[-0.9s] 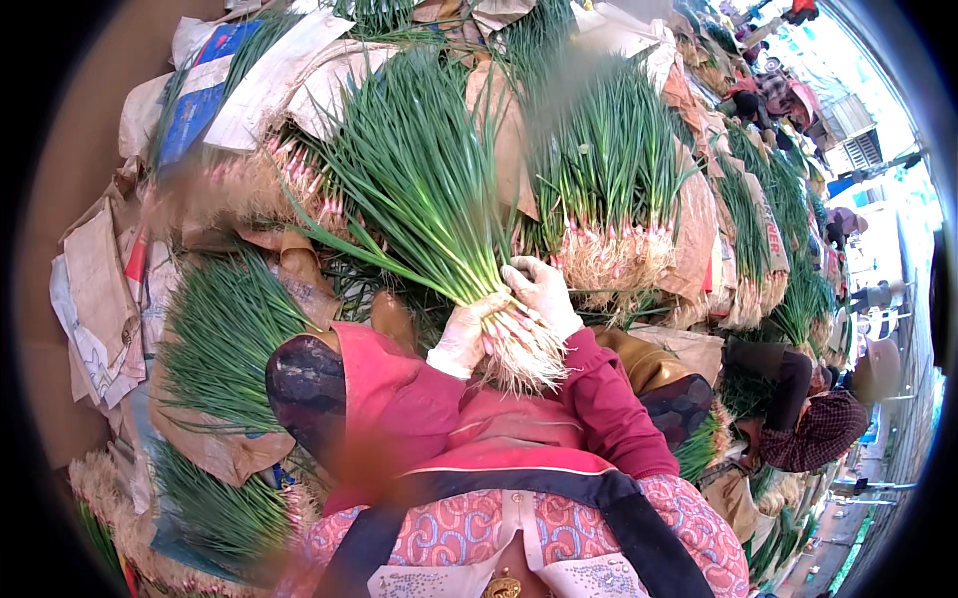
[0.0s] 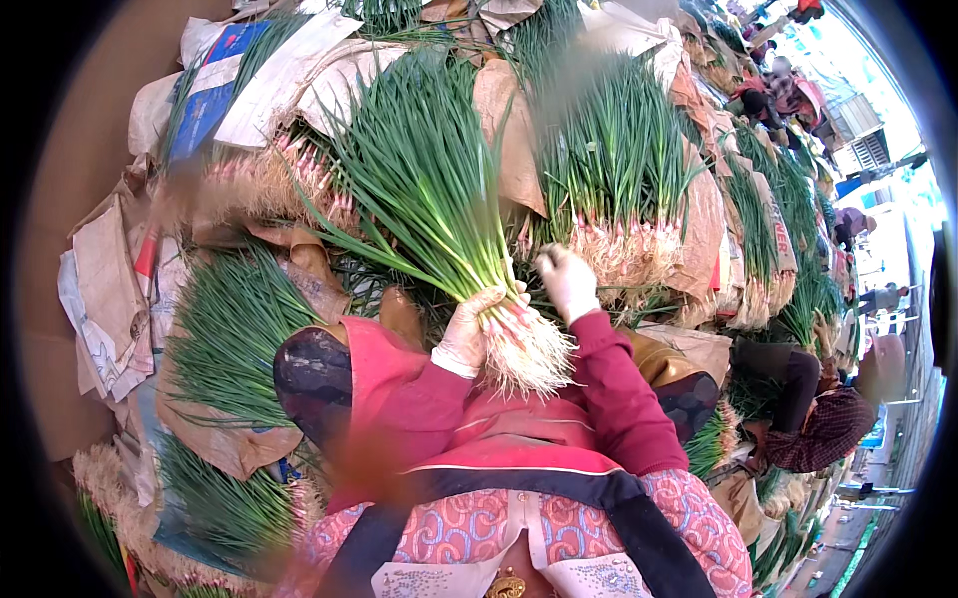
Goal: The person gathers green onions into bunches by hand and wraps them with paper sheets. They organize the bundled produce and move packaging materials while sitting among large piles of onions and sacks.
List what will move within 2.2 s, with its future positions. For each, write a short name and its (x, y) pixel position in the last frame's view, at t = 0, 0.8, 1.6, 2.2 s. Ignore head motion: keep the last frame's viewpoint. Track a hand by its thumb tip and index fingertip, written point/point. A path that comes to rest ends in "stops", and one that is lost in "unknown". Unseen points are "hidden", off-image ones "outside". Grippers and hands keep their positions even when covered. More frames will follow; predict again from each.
single green onion stalk: hidden hidden (540, 199) (503, 217)
left hand: (498, 291)/(514, 273) (494, 291)/(509, 276) (495, 297)/(508, 280) (488, 293)/(499, 285)
right hand: (540, 259)/(547, 258) (495, 234)/(492, 222) (534, 236)/(537, 249) (498, 267)/(497, 278)

